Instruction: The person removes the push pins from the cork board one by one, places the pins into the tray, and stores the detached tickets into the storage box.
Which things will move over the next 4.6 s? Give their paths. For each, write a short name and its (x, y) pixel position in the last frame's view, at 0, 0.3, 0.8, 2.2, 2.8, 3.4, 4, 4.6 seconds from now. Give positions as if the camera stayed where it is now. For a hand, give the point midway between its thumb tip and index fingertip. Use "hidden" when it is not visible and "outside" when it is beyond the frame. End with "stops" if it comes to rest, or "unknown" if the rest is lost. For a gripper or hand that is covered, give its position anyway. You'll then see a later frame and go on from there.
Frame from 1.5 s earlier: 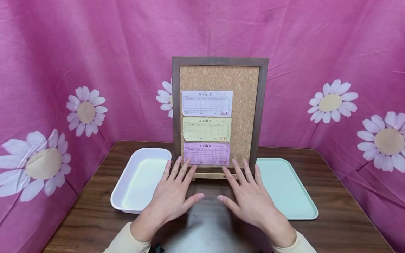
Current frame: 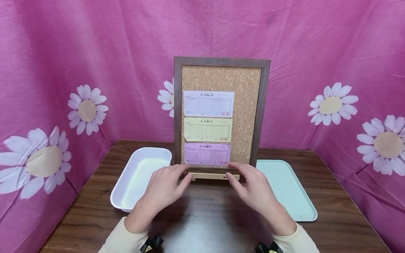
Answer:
left hand: (193, 174) (192, 171) (188, 163) (184, 149) (183, 141) (183, 137) (184, 131) (183, 125)
right hand: (233, 171) (234, 168) (232, 163) (229, 146) (223, 140) (221, 134) (218, 130) (218, 124)

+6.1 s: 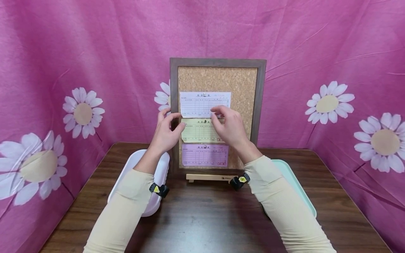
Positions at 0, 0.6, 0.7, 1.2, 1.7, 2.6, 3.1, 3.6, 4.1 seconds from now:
left hand: (186, 120) (186, 116) (186, 116) (187, 112) (188, 109) stops
right hand: (216, 112) (216, 110) (215, 109) (215, 106) (214, 103) (210, 96) stops

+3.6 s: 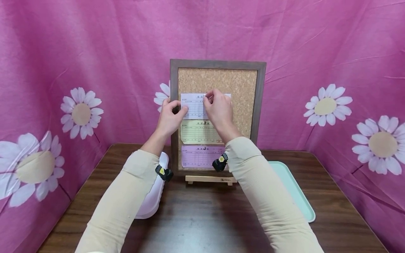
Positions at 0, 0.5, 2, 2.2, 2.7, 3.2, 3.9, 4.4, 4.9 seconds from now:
small metal push pin: (205, 96) (205, 96) (204, 96) (204, 96) (204, 96) (205, 96) (209, 97) (212, 98) (215, 98)
right hand: (210, 96) (209, 95) (209, 96) (209, 96) (209, 96) (210, 97) (213, 98) (217, 99) (220, 100)

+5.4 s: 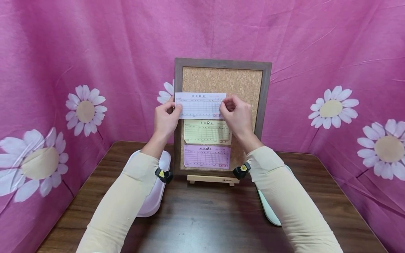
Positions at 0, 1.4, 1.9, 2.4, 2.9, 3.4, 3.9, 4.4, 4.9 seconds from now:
white paper ticket: (200, 106) (187, 104) (186, 106) (183, 105) (179, 105) (174, 105) (169, 107) (165, 109) (162, 110)
small metal push pin: (223, 101) (232, 105) (237, 107) (241, 109) (247, 111) (252, 113) (257, 114) (260, 116) (266, 119)
left hand: (185, 105) (172, 102) (169, 103) (165, 103) (161, 102) (157, 102) (152, 103) (147, 104) (143, 106)
right hand: (227, 103) (238, 106) (243, 108) (248, 109) (255, 111) (261, 113) (265, 114) (269, 116) (273, 119)

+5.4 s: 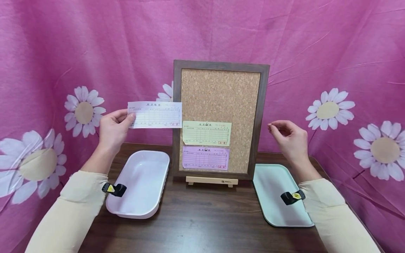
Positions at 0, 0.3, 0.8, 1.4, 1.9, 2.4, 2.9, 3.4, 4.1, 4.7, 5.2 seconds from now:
white paper ticket: (154, 115) (151, 117) (149, 120) (145, 124) (144, 127) (142, 133) (141, 140) (140, 148) (140, 156) (142, 160) (143, 163)
small metal push pin: (268, 124) (271, 127) (273, 133) (273, 138) (273, 141) (272, 145) (272, 150) (271, 154) (270, 161) (270, 167) (269, 169)
left hand: (135, 111) (132, 113) (128, 116) (126, 120) (124, 122) (123, 128) (122, 134) (122, 142) (124, 151) (126, 156) (129, 157)
right hand: (276, 125) (278, 128) (281, 134) (281, 139) (280, 143) (280, 147) (280, 152) (279, 157) (278, 163) (278, 170) (278, 172)

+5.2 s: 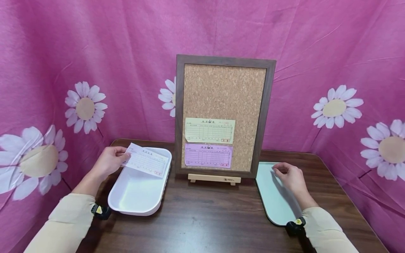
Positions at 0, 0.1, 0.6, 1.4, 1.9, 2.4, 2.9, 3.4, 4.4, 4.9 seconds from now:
white paper ticket: (145, 160) (145, 161) (146, 162) (147, 166) (147, 169) stops
left hand: (131, 155) (131, 155) (134, 157) (133, 158) (132, 157) (131, 153) (134, 149) (140, 149) (149, 147) (155, 148)
right hand: (281, 171) (281, 172) (282, 174) (281, 175) (281, 174) (282, 170) (286, 164) (285, 161) (278, 156) (272, 153)

